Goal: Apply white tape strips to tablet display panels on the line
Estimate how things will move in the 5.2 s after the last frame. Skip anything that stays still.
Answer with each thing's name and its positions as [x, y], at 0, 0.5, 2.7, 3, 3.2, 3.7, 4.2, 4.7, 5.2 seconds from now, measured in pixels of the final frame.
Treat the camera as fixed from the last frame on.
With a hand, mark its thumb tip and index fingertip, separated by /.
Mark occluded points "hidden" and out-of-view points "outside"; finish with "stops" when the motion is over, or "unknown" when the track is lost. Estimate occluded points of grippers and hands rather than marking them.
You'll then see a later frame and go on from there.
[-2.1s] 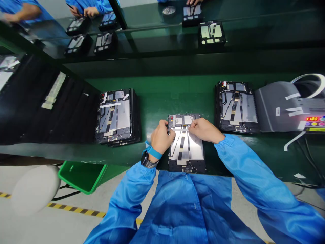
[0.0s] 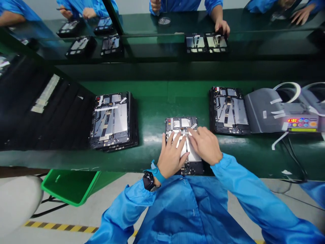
tablet display panel: [184, 145] [183, 148] [108, 114] stops
tablet display panel: [230, 110] [230, 110] [230, 110] [230, 110] [230, 110] [230, 113] [200, 141] stops
left hand: [188, 152]/[185, 137] [175, 155]/[164, 140] unknown
right hand: [191, 134]/[189, 129] [195, 154]/[200, 136] [322, 145]/[300, 146] outside outside [244, 133]/[243, 125] [282, 161]/[271, 159] [321, 131]/[316, 137] [318, 130]/[319, 139]

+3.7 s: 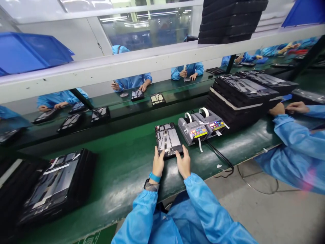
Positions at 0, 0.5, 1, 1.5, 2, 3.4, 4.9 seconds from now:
tablet display panel: [168, 140] [151, 169] stops
short white tape strip: hidden hidden hidden hidden [224, 137] [146, 174] [156, 149]
short white tape strip: hidden hidden [219, 134] [218, 134] hidden [155, 158] [163, 131]
left hand: [162, 150]/[156, 145] [130, 190]/[131, 183] [128, 184]/[132, 182] [128, 186]/[131, 183] [129, 186]/[132, 183] [146, 174]/[140, 167] [155, 150]/[154, 151]
right hand: [177, 150]/[181, 144] [199, 160]/[198, 162] [217, 131]/[219, 136] [217, 132]/[220, 137] [221, 135]/[227, 142] [147, 175]/[156, 164] [157, 147]/[160, 133]

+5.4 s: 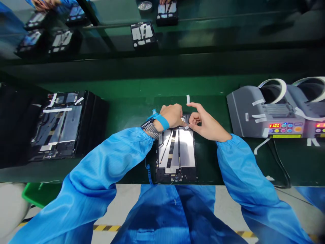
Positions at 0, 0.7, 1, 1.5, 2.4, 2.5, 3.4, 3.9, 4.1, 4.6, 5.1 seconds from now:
short white tape strip: [188, 99] [182, 102] [184, 98] [185, 100] [183, 102] [183, 102] [206, 105] [206, 106] [209, 105] [155, 111] [153, 113]
left hand: [186, 126]/[181, 118] [185, 125]/[181, 119] [186, 126]/[181, 118] [187, 126]/[181, 118] [186, 126]/[181, 118] [186, 126]/[181, 118] [186, 126]/[181, 119] [186, 123]/[181, 118] [174, 116]/[171, 112] [157, 133]/[157, 130] [159, 130]/[159, 129]
right hand: [189, 127]/[185, 107] [189, 127]/[180, 107] [191, 126]/[182, 105] [188, 126]/[182, 107] [192, 126]/[183, 109] [192, 126]/[183, 109] [188, 127]/[202, 108] [187, 128]/[200, 110] [189, 127]/[203, 108] [164, 126]/[155, 118] [165, 126]/[154, 119]

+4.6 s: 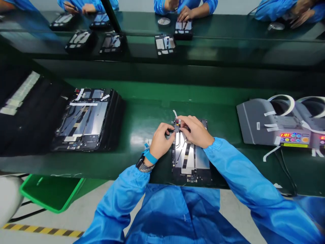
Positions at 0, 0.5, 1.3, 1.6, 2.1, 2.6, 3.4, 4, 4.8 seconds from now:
short white tape strip: [175, 113] [172, 114] [176, 122] [176, 122] [175, 121] [177, 122] [176, 122] [176, 119] [176, 107]
left hand: [173, 134]/[174, 131] [175, 131]/[175, 130] [177, 132]/[175, 131] [176, 132]/[174, 131] [177, 132]/[175, 131] [179, 132]/[174, 130] stops
right hand: [182, 128]/[174, 119] [182, 128]/[173, 121] [182, 128]/[179, 131] [182, 127]/[178, 130] [181, 127]/[178, 130] [182, 128]/[179, 130] [183, 128]/[179, 130] [182, 129]/[176, 124] [184, 128]/[176, 111]

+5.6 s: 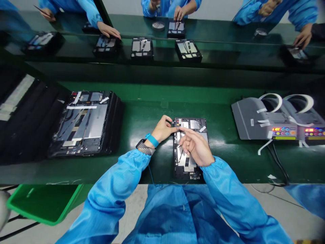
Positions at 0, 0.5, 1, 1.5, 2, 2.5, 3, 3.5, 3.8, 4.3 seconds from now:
left hand: [178, 129]/[172, 122] [177, 130]/[178, 120] [177, 130]/[179, 123] [177, 130]/[179, 123] [177, 130]/[179, 124] [177, 130]/[180, 123] [176, 130]/[179, 123] [176, 130]/[180, 125] stops
right hand: [185, 132]/[178, 128] [186, 130]/[177, 129] [187, 129]/[177, 129] [188, 129]/[178, 129] [188, 127]/[177, 129] [189, 127]/[179, 128] [189, 127]/[178, 128] [189, 127]/[178, 129] [188, 127]/[177, 129] [183, 137]/[180, 135]

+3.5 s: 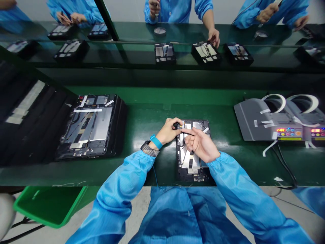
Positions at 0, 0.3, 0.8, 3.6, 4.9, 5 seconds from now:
long white tape strip: hidden hidden hidden [280, 163] [190, 136] [189, 136]
left hand: [179, 131]/[182, 126] [179, 131]/[183, 127] [180, 131]/[183, 127] [188, 127]/[181, 124] [181, 137]/[179, 139] [181, 137]/[179, 139]
right hand: [192, 128]/[181, 131] [191, 129]/[181, 130] [187, 138]/[183, 137] [288, 168]/[287, 174] [198, 137]/[202, 138] [198, 137]/[201, 138]

